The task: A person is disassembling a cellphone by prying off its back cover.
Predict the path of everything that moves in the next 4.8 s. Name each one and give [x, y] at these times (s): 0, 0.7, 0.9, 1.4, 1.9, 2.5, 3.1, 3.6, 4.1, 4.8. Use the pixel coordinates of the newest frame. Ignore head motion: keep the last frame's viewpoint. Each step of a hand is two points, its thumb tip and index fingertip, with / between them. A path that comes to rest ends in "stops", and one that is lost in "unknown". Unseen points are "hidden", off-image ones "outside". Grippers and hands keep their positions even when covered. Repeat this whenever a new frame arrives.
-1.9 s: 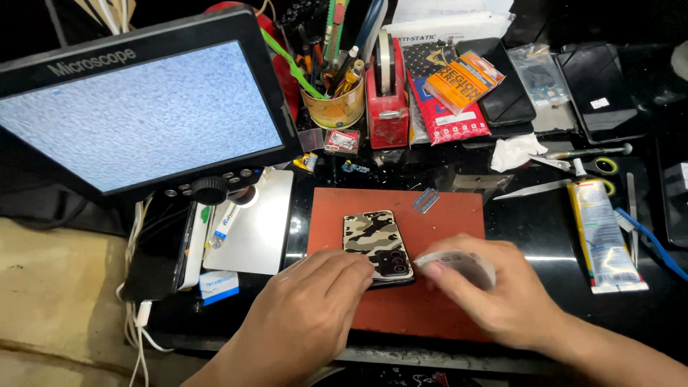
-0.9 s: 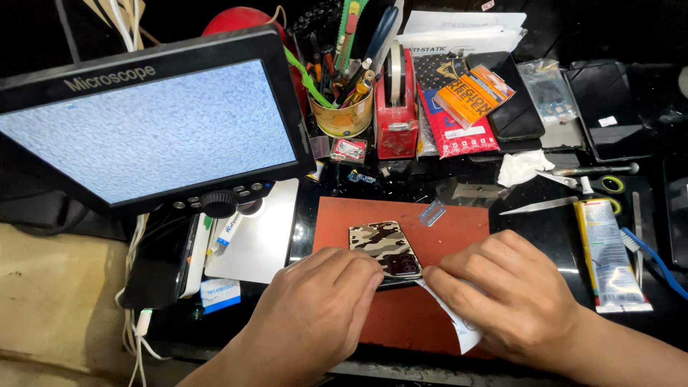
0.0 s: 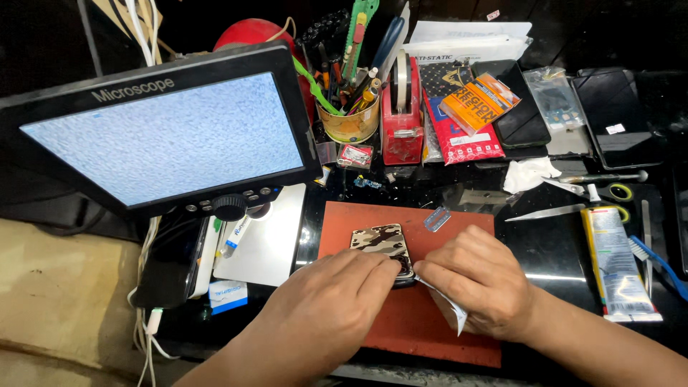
camouflage phone back cover: [382, 247] [380, 246] [378, 240] [387, 233] [382, 234] stops
black cellphone body: [403, 282] [401, 297] [403, 286] [377, 263] [379, 267] [380, 267] [382, 265] [381, 262] [383, 263] [386, 268]
white prying card: [446, 303] [445, 291] [449, 294] [453, 278] [448, 280] [435, 283] [434, 278] [433, 270] stops
left hand: [378, 284]/[389, 276] [376, 288]/[392, 276] [371, 282]/[390, 279] [398, 284]/[402, 257] [394, 281]/[389, 263] [399, 280]/[394, 265] [400, 277]/[397, 261] [399, 279]/[394, 261] [403, 279]/[395, 262] [400, 280]/[390, 266]
right hand: [426, 281]/[416, 267] [423, 274]/[417, 266] [422, 278]/[420, 267] [431, 265]/[424, 255] [428, 264]/[420, 252] [423, 271]/[414, 254] [421, 266]/[413, 246] [420, 260]/[413, 246] stops

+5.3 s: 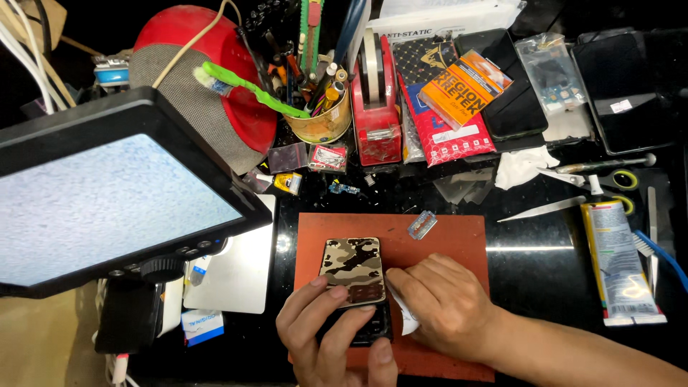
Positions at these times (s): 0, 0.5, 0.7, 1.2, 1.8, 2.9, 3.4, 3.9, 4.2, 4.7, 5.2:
camouflage phone back cover: [353, 271] [352, 275] [354, 273] [345, 268] [343, 271] [339, 268] [346, 262] [347, 251] [348, 251] [340, 272] [338, 287]
black cellphone body: [363, 321] [361, 321] [360, 320] [348, 313] [345, 312] [343, 310] [345, 297] [346, 291] [347, 292] [342, 314] [343, 343]
white prying card: [405, 312] [412, 303] [411, 301] [410, 298] [411, 297] [403, 297] [395, 290] [396, 279] [393, 271] [398, 264] [435, 233]
left hand: [380, 341]/[369, 311] [374, 344]/[362, 317] [373, 342]/[361, 314] [355, 337]/[350, 303] [353, 336]/[348, 304] [353, 332]/[348, 304] [358, 313]/[351, 282] [362, 310]/[353, 277] [361, 317]/[349, 281] [357, 340]/[345, 302] [358, 365]/[346, 331]
right hand: [391, 296]/[389, 276] [403, 288]/[395, 273] [401, 289]/[391, 269] [398, 284]/[388, 265] [389, 275]/[384, 268] [390, 278]/[381, 263] [395, 261]/[379, 257] [396, 253]/[378, 246] [402, 248]/[380, 242] [416, 250]/[394, 239] [415, 240]/[431, 181]

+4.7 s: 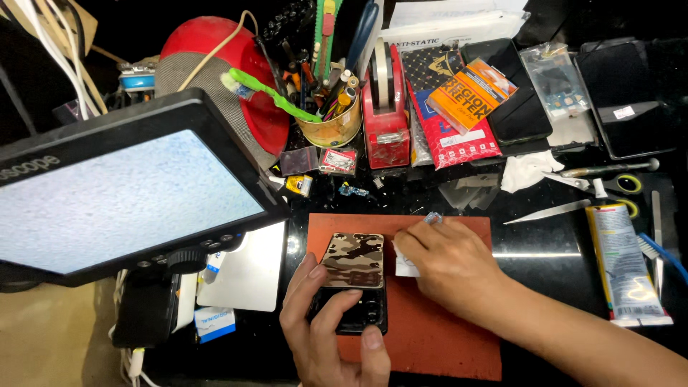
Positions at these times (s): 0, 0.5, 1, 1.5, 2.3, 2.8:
camouflage phone back cover: [354, 261] [350, 279] [363, 275] [382, 215] [459, 236] [473, 286]
black cellphone body: [354, 304] [353, 335] [343, 304] [339, 270] [326, 343] [331, 380]
white prying card: [405, 262] [441, 232] [436, 236] [431, 239] [431, 239] hidden
left hand: [368, 328]/[356, 294] [368, 355]/[356, 323] [364, 350]/[364, 310] [375, 289]/[335, 278] outside/[250, 347] outside/[255, 382]
right hand: [423, 249]/[401, 239] [422, 239]/[437, 182] [396, 285]/[329, 227] [393, 256]/[392, 181] [465, 277]/[482, 207] outside/[426, 352]

